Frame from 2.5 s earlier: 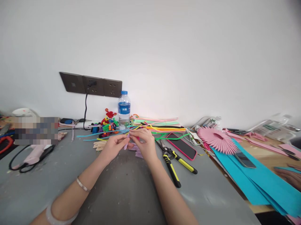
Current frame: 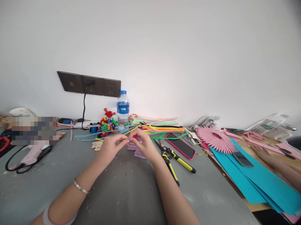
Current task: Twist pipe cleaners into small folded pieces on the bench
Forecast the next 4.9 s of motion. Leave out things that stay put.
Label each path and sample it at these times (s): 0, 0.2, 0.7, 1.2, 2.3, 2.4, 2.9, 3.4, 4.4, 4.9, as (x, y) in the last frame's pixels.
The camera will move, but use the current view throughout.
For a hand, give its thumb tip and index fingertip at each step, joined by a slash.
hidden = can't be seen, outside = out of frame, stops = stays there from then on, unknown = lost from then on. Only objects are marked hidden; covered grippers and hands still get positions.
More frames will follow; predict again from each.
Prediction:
small folded purple pipe cleaner: (128, 139) (129, 137) (130, 135) (131, 137) (129, 137) (127, 139) (129, 138) (136, 160) (141, 157) (140, 159)
left hand: (129, 140)/(129, 145) (129, 139)/(129, 139) (128, 137)/(128, 140) (127, 140)/(128, 145) (126, 140)/(127, 141) (127, 140)/(127, 139) (127, 139)/(128, 140) (134, 159)/(135, 161) (137, 155)/(140, 147) (116, 133)/(118, 129)
right hand: (131, 137)/(130, 140) (134, 135)/(133, 137) (137, 132)/(136, 134) (137, 132)/(136, 134) (133, 134)/(133, 137) (132, 135)/(133, 138) (133, 136)/(133, 138) (152, 123)/(147, 128) (162, 123)/(157, 126) (164, 123)/(158, 126)

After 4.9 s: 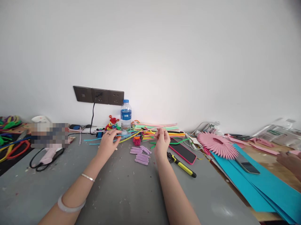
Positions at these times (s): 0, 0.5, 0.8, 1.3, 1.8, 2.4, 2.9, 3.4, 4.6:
yellow pipe cleaner: (129, 137) (129, 137) (129, 137) (129, 137) (128, 137) (125, 128) (129, 127) (126, 129) (117, 138)
left hand: (120, 137)/(122, 134) (116, 140)/(118, 138) (114, 138)/(118, 137) (111, 134)/(114, 133) (114, 140)/(118, 141) (112, 130)/(114, 129) (113, 131)/(116, 129) (105, 133)/(114, 127) (119, 138)/(124, 137)
right hand: (162, 128)/(158, 131) (159, 128)/(155, 132) (157, 128)/(154, 132) (147, 135)/(148, 130) (146, 135)/(148, 130) (147, 134)/(148, 129) (146, 134)/(146, 128) (144, 138)/(144, 131) (150, 128)/(145, 125)

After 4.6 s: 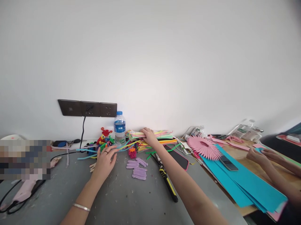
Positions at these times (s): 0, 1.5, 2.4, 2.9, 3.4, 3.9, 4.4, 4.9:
bundle of pastel pipe cleaners: (150, 134) (155, 138) (153, 139) (152, 139) (145, 137) (145, 136) (145, 134) (144, 137)
left hand: (114, 153)/(119, 151) (116, 152)/(119, 147) (139, 145)/(142, 140) (139, 146)/(141, 141) (138, 145)/(141, 143) (135, 145)/(137, 144) (135, 145)/(136, 144) (138, 144)/(137, 145)
right hand: (145, 138)/(140, 135) (149, 136)/(148, 138) unknown

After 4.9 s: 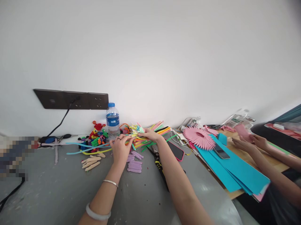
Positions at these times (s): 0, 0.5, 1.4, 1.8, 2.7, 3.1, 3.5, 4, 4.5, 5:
long purple pipe cleaner: hidden (123, 133) (148, 192) (144, 184) stops
bundle of pastel pipe cleaners: (139, 130) (139, 130) (138, 130) (140, 129) (150, 127) (149, 127) (147, 127) (146, 128) (144, 128) (143, 128)
left hand: (132, 138)/(131, 139) (121, 133)/(121, 135) (117, 167)/(113, 166) (118, 151)/(115, 155) (132, 140)/(133, 137) (133, 138)/(135, 135) (134, 138)/(135, 135) (134, 139)/(134, 138) stops
right hand: (138, 136)/(135, 135) (137, 135)/(135, 134) (137, 134)/(136, 133) (139, 133)/(137, 132) (147, 129)/(146, 130) (146, 130)/(144, 130) (143, 132)/(142, 130) (142, 133)/(141, 131) (140, 134)/(139, 132) (140, 135)/(137, 131)

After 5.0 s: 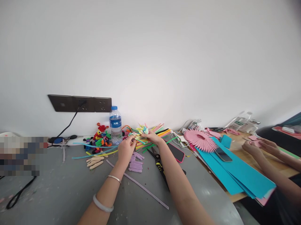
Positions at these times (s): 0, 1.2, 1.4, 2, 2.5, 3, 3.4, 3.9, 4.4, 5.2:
long purple pipe cleaner: (138, 184) (138, 184) (138, 184) (138, 184) (135, 183) (131, 179) (136, 188) (129, 181) (132, 177) (125, 194)
long purple pipe cleaner: (135, 137) (74, 124) (119, 145) (138, 180) (134, 182) (131, 178) (135, 182) (129, 174) (129, 166) (121, 141)
left hand: (134, 141)/(135, 139) outside (71, 147)/(67, 149) (105, 167)/(101, 164) (110, 160)/(106, 158) (121, 179)/(120, 180) (123, 178)/(115, 191) (129, 187)/(128, 199) (117, 177)/(112, 188) (119, 145)/(118, 152)
right hand: (141, 136)/(139, 133) (137, 133)/(136, 127) (136, 155)/(130, 135) (162, 180)/(157, 182) (150, 188)/(149, 185) (144, 181)/(141, 184) (140, 202)/(141, 205) (131, 183)/(134, 179) (133, 172)/(136, 175) (125, 144)/(125, 147)

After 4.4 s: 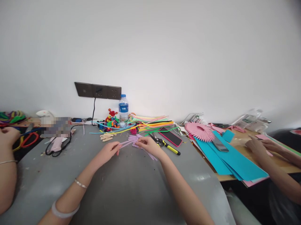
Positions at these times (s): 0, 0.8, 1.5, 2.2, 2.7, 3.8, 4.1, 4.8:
long purple pipe cleaner: (133, 139) (127, 121) (124, 130) (126, 136) (129, 136) (128, 135) (129, 138) (127, 128)
left hand: (123, 145)/(119, 153) (126, 123)/(125, 130) (128, 129)/(128, 136) (130, 134)/(128, 142) (132, 137)/(133, 143) (131, 138)/(131, 145) (131, 140)/(131, 148) (128, 133)/(127, 140)
right hand: (135, 143)/(138, 147) (130, 123)/(130, 126) (124, 126)/(125, 131) (125, 130)/(126, 132) (128, 130)/(130, 131) (129, 135)/(125, 135) (129, 134)/(128, 136) (134, 123)/(134, 122)

